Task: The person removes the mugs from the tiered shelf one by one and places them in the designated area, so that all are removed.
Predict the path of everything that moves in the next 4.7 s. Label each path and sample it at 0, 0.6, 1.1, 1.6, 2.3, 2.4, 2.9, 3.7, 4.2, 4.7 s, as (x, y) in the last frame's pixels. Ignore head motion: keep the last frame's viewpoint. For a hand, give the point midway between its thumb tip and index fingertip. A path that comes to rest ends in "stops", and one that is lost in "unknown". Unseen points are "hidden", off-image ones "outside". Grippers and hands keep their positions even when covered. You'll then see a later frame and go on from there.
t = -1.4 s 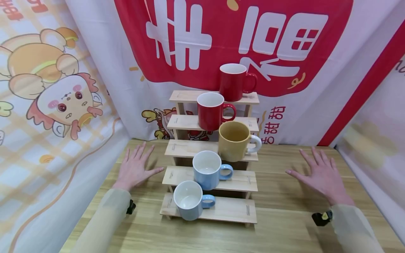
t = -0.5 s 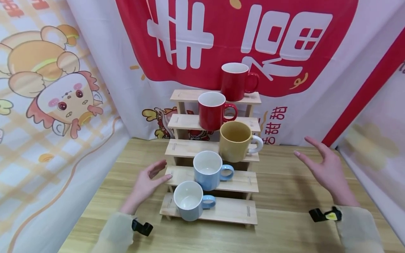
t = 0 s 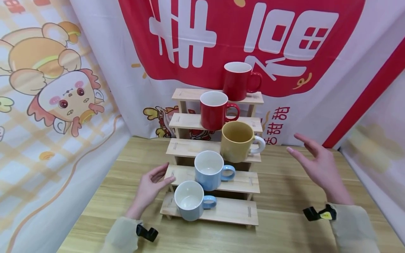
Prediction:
red mug with white interior: (237, 81) (237, 81) (237, 81) (237, 81) (237, 81) (237, 81) (237, 81) (258, 80) (290, 88) (310, 102)
right hand: (289, 139) (280, 126) (277, 94) (261, 77) (250, 74) (249, 73) (248, 74) (273, 74) (309, 82) (328, 99)

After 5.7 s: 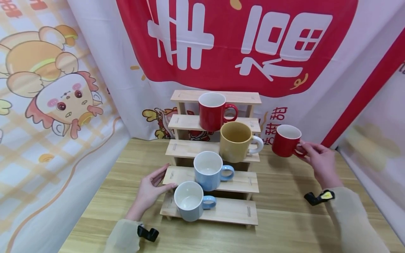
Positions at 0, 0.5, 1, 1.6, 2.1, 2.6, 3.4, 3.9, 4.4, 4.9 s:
red mug with white interior: (286, 141) (272, 148) (269, 148) (269, 150) stops
right hand: (297, 142) (279, 148) (274, 149) (270, 154) (271, 154) (283, 128) (244, 116) (232, 108) (225, 106) (225, 106)

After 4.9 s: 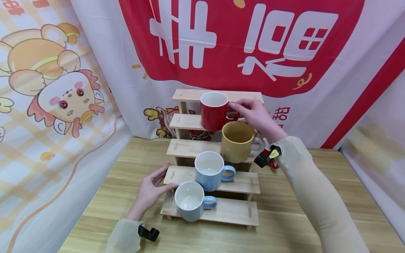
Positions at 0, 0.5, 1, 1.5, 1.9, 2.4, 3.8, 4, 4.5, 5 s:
red mug with white interior: (214, 111) (216, 111) (225, 110) (232, 110) (231, 106) (244, 93) (315, 132) (312, 137) (303, 145) (295, 150)
right hand: (227, 106) (228, 106) (239, 105) (246, 106) (246, 102) (260, 91) (330, 135) (327, 140) (313, 147) (303, 151)

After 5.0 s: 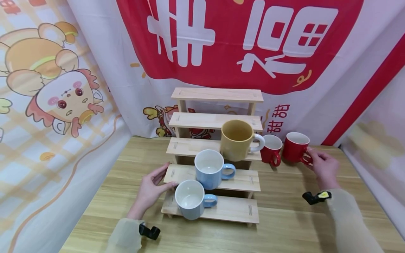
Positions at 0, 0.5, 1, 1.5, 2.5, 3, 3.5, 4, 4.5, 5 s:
right hand: (304, 148) (300, 151) (298, 154) (298, 157) (296, 131) (270, 134) (256, 134) (251, 134) stops

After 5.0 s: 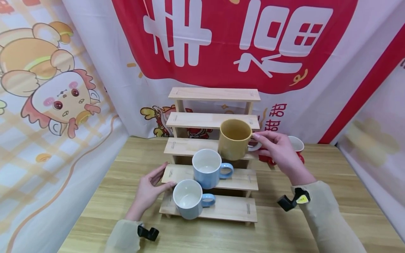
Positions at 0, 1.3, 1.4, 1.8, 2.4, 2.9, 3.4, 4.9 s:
yellow mug with white handle: (234, 140) (246, 139) (250, 139) (272, 137) (311, 131) (325, 129) (332, 127) (315, 151)
right hand: (249, 135) (262, 137) (266, 138) (289, 139) (330, 137) (343, 134) (345, 132) (321, 154)

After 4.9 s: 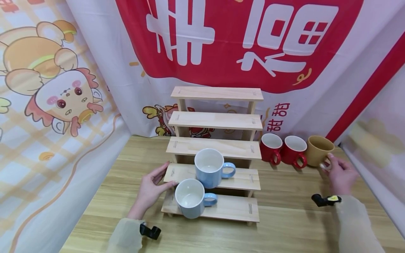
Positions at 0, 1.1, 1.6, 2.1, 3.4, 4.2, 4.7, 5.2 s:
right hand: (325, 154) (323, 159) (325, 158) (333, 146) (269, 146) (233, 166) (224, 164) (221, 163)

